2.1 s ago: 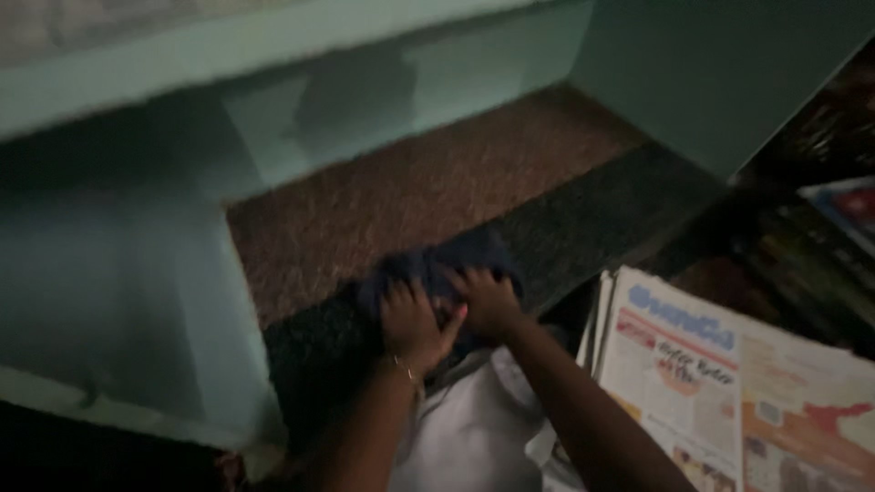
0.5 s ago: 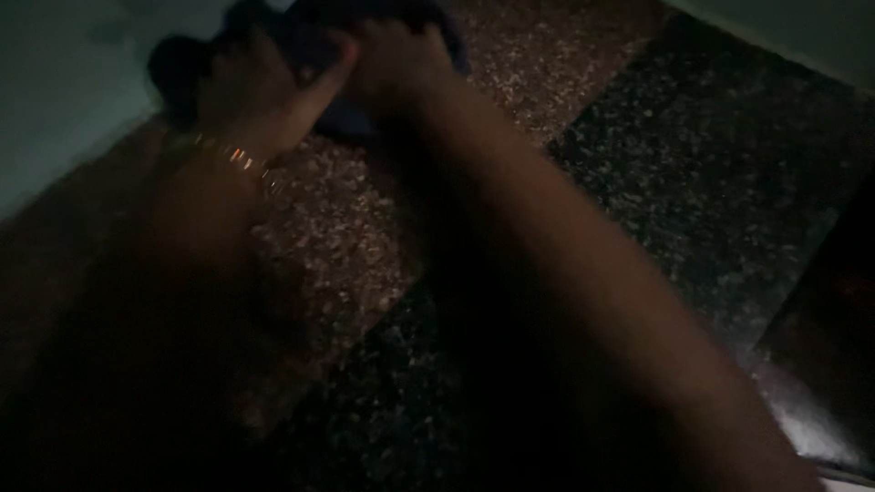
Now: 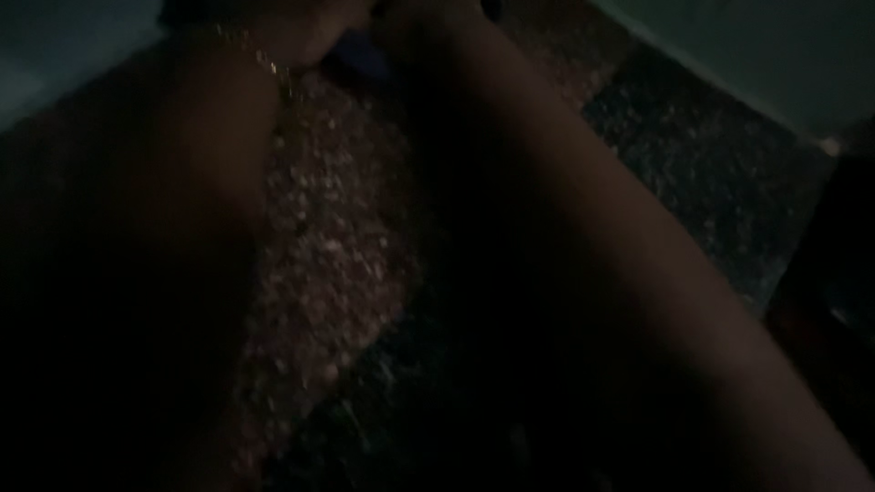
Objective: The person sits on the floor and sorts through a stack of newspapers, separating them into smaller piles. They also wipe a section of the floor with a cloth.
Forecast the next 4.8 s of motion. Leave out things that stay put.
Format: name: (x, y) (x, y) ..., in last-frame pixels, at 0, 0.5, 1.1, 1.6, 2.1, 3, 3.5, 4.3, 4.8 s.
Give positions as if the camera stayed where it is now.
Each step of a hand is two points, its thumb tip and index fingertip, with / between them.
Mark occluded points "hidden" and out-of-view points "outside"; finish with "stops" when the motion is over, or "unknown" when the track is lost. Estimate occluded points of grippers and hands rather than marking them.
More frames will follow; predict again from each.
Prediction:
dark blue cloth: (353, 41) (412, 49) (680, 94) (613, 164) (534, 92) (509, 11) outside (483, 57) (489, 234)
left hand: (378, 28)/(342, 22) (433, 44)/(373, 0) (744, 142)/(669, 73) (647, 225)/(582, 156) (560, 138)/(503, 84) (519, 33)/(472, 6) outside (472, 101)/(453, 57) (440, 319)/(440, 243)

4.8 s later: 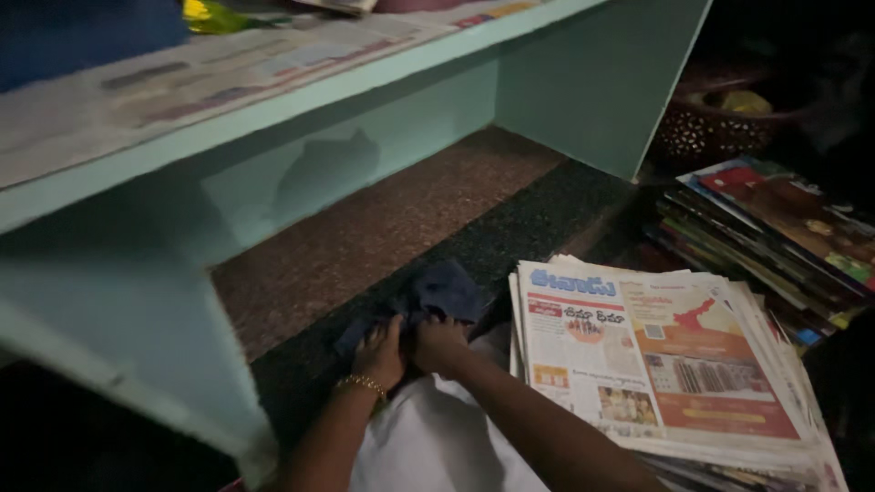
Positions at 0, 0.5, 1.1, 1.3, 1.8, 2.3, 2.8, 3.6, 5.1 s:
dark blue cloth: (417, 307) (342, 356) (332, 258) (338, 255) (458, 203) (584, 218) (483, 267) (274, 425) hidden
newspaper with blue masthead and orange ad: (640, 358) (640, 358) (640, 358) (640, 358) (640, 358) (640, 358) (640, 358) (640, 358) (667, 358)
left hand: (400, 353)/(398, 315) (353, 391)/(328, 371) (341, 280)/(319, 277) (348, 271)/(326, 263) (465, 225)/(451, 205) (576, 238)/(569, 213) (473, 297)/(459, 272) (304, 464)/(224, 456) (480, 423)/(427, 393)
right hand: (410, 357)/(422, 331) (360, 396)/(364, 362) (347, 278)/(348, 269) (359, 279)/(355, 268) (478, 214)/(479, 212) (601, 228)/(610, 230) (492, 296)/(494, 279) (305, 441)/(299, 438) (754, 375)/(755, 378)

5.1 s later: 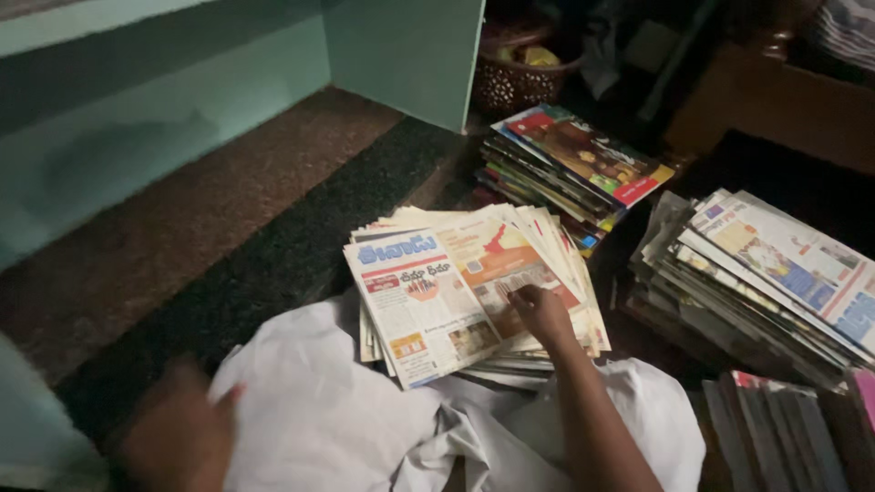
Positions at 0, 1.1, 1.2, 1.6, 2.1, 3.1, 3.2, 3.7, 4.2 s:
newspaper with blue masthead and orange ad: (461, 290) (435, 308) (437, 307) (425, 291) (393, 302) (189, 316) (171, 315) (83, 265) (64, 252)
left hand: (264, 387)/(206, 372) (359, 333)/(352, 328) (357, 335)/(349, 325) (330, 333)/(328, 324) (286, 333)/(292, 333) (172, 400)/(138, 389) (195, 394)/(151, 381) (99, 321)/(49, 313) (87, 303)/(42, 298)
right hand: (512, 291)/(517, 292) (525, 311)/(557, 300) (517, 315)/(552, 302) (505, 316)/(541, 294) (496, 308)/(512, 294) (314, 325)/(298, 302) (298, 324)/(286, 299) (194, 281)/(191, 251) (162, 258)/(159, 231)

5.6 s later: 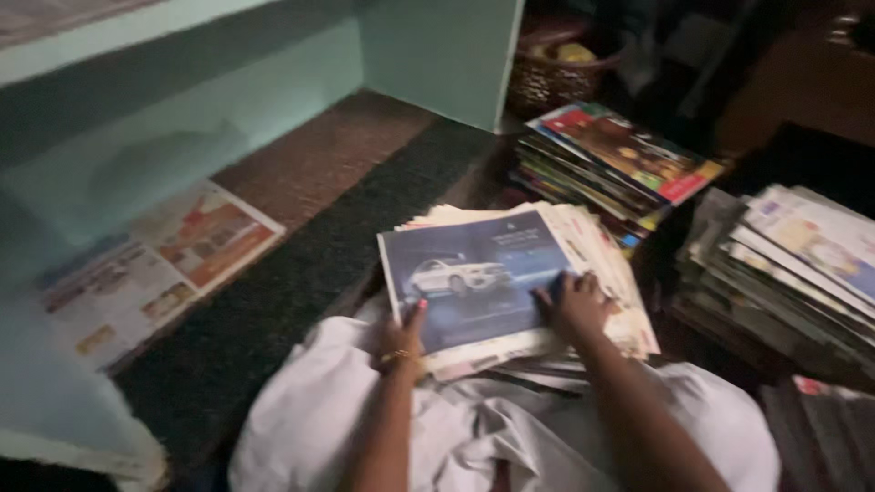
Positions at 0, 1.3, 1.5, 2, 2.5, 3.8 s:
newspaper with dark blue car ad: (481, 283) (472, 291) (443, 299) (375, 281) (245, 242) (154, 234)
left hand: (426, 304)/(403, 314) (390, 322)/(373, 308) (360, 337)/(345, 315) (297, 323)/(285, 310) (184, 309)/(167, 306) (209, 273)/(153, 274)
right hand: (534, 295)/(563, 266) (554, 305)/(569, 276) (541, 319)/(547, 276) (486, 300)/(491, 293) (364, 240)/(364, 234) (263, 243)/(263, 202)

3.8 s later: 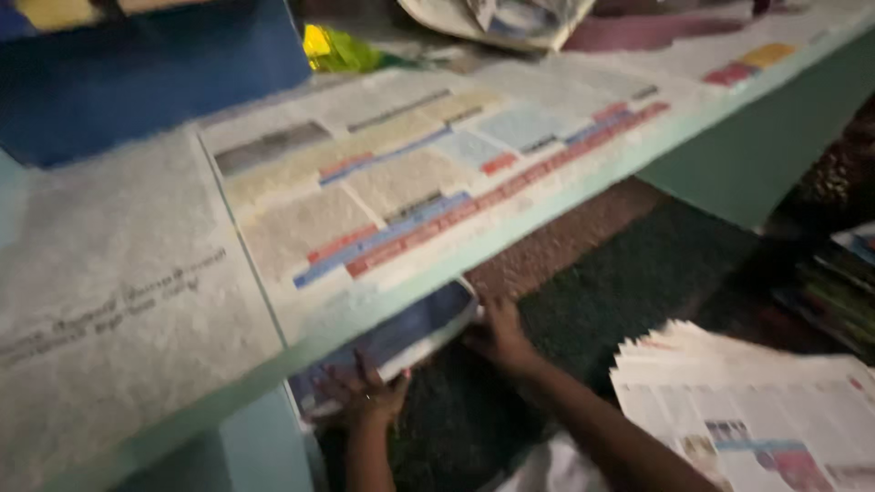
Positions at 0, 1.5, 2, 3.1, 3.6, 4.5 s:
newspaper with dark blue car ad: (383, 335) (385, 427) stops
white newspaper with small photos: (759, 437) outside outside outside (673, 470) (523, 383)
left hand: (412, 368)/(358, 348) outside outside outside (507, 436)/(486, 415) (416, 383)/(406, 352)
right hand: (474, 343)/(486, 293) outside outside outside outside (675, 405)/(653, 374)

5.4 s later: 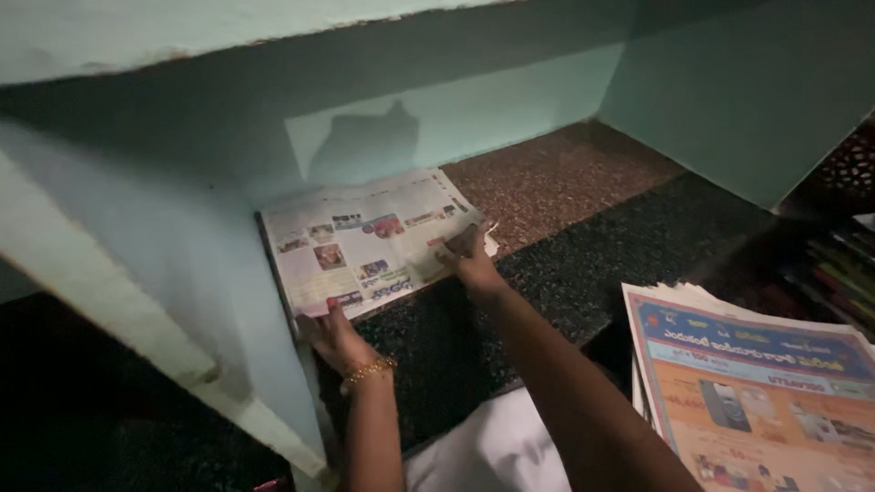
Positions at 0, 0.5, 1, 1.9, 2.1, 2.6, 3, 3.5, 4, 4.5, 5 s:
white newspaper with small photos: (372, 242) (453, 202) stops
newspaper with orange and blue ad: (759, 403) (759, 403) (738, 416) (725, 433) (710, 407) (506, 282) (397, 248) (344, 234) (353, 257) stops
white newspaper with yellow panel: hidden hidden hidden (748, 419) (748, 419) (748, 419) (748, 419) (748, 419) (748, 419) (731, 392) (703, 375)
left hand: (330, 304)/(297, 308) (390, 300)/(343, 293) outside/(686, 474) outside/(606, 472) (591, 472)/(585, 459) (413, 336)/(412, 334) (307, 306)/(298, 301) (314, 273)/(257, 279) (447, 318)/(404, 297) outside/(640, 413) (654, 445)/(638, 437)
right hand: (438, 255)/(482, 219) (549, 285)/(582, 238) outside outside outside (655, 327)/(663, 317) (522, 262)/(527, 256) (447, 246)/(450, 236) (607, 252)/(608, 260) outside outside

